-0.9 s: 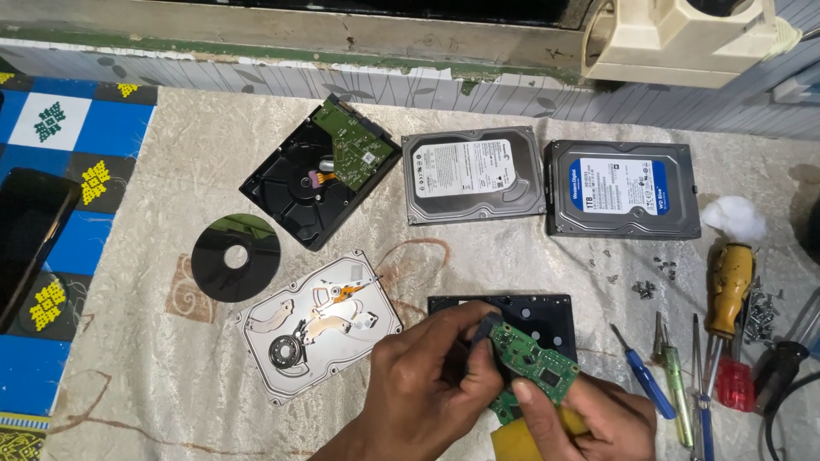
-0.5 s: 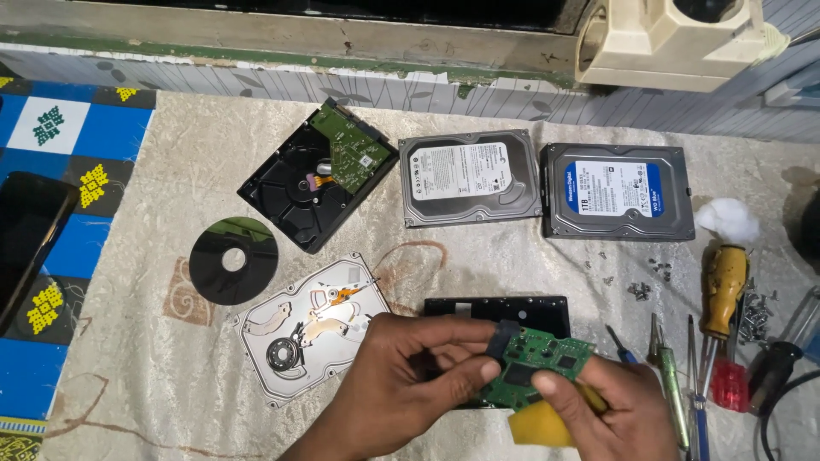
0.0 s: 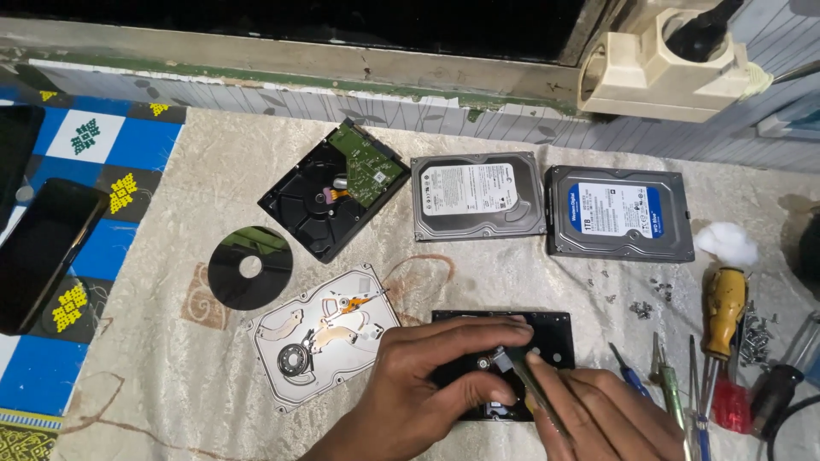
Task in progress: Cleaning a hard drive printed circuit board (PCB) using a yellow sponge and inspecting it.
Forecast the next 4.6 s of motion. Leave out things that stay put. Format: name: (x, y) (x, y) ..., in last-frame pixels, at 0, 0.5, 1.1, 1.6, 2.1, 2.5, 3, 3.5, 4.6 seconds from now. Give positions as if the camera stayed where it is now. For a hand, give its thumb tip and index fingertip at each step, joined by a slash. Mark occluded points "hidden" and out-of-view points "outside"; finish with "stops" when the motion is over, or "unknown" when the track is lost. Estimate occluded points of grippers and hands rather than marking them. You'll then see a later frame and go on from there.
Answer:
green hard drive circuit board: (532, 388) (519, 390) (519, 392) (519, 392) (526, 383) (572, 357) (566, 354) (563, 357) (533, 387)
yellow sponge: hidden hidden hidden hidden hidden (569, 439) (540, 442) (532, 442) (578, 457)
left hand: (515, 383)/(524, 337) (495, 362)/(517, 334) (496, 356)/(517, 332) (500, 355)/(520, 334) (506, 352)/(521, 331) (521, 367)/(536, 318) (521, 371)/(528, 318) (520, 368)/(529, 316) (526, 391)/(549, 323)
right hand: (545, 386)/(531, 354) (530, 389)/(519, 366) (554, 401)/(520, 367) (543, 397)/(519, 368) (534, 390)/(522, 365) (569, 374)/(552, 379) (532, 381)/(532, 367) (527, 385)/(535, 365) (544, 397)/(499, 381)

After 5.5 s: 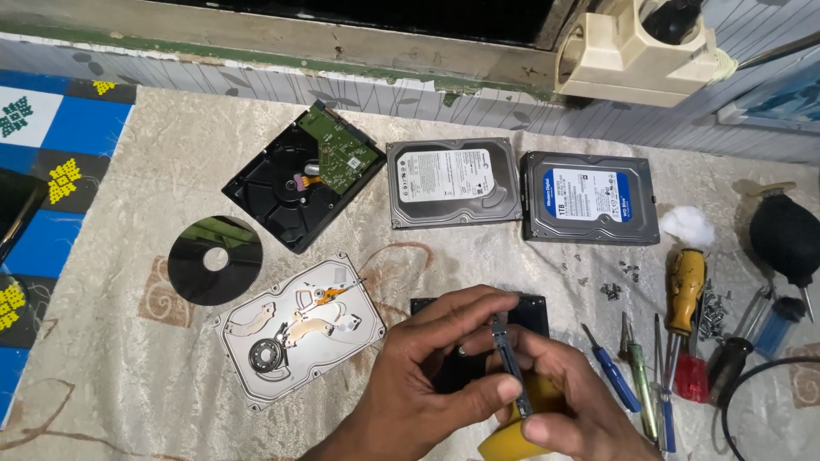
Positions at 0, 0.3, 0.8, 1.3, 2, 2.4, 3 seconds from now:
green hard drive circuit board: (510, 365) (507, 365) (511, 364) (516, 367) (507, 348) (530, 370) (516, 372)
yellow sponge: (525, 425) (521, 422) (532, 428) (542, 428) (543, 415) (547, 453) (540, 459)
left hand: (517, 384)/(514, 300) (514, 385)/(514, 309) (512, 375)/(506, 297) (524, 387)/(517, 305) (555, 450)/(511, 270) (494, 443)/(535, 308) (548, 444)/(534, 310)
right hand: (528, 418)/(463, 349) (525, 411)/(457, 342) (548, 408)/(461, 341) (547, 387)/(471, 338) (514, 345)/(487, 327) (516, 377)/(511, 387) (516, 376)/(481, 363)

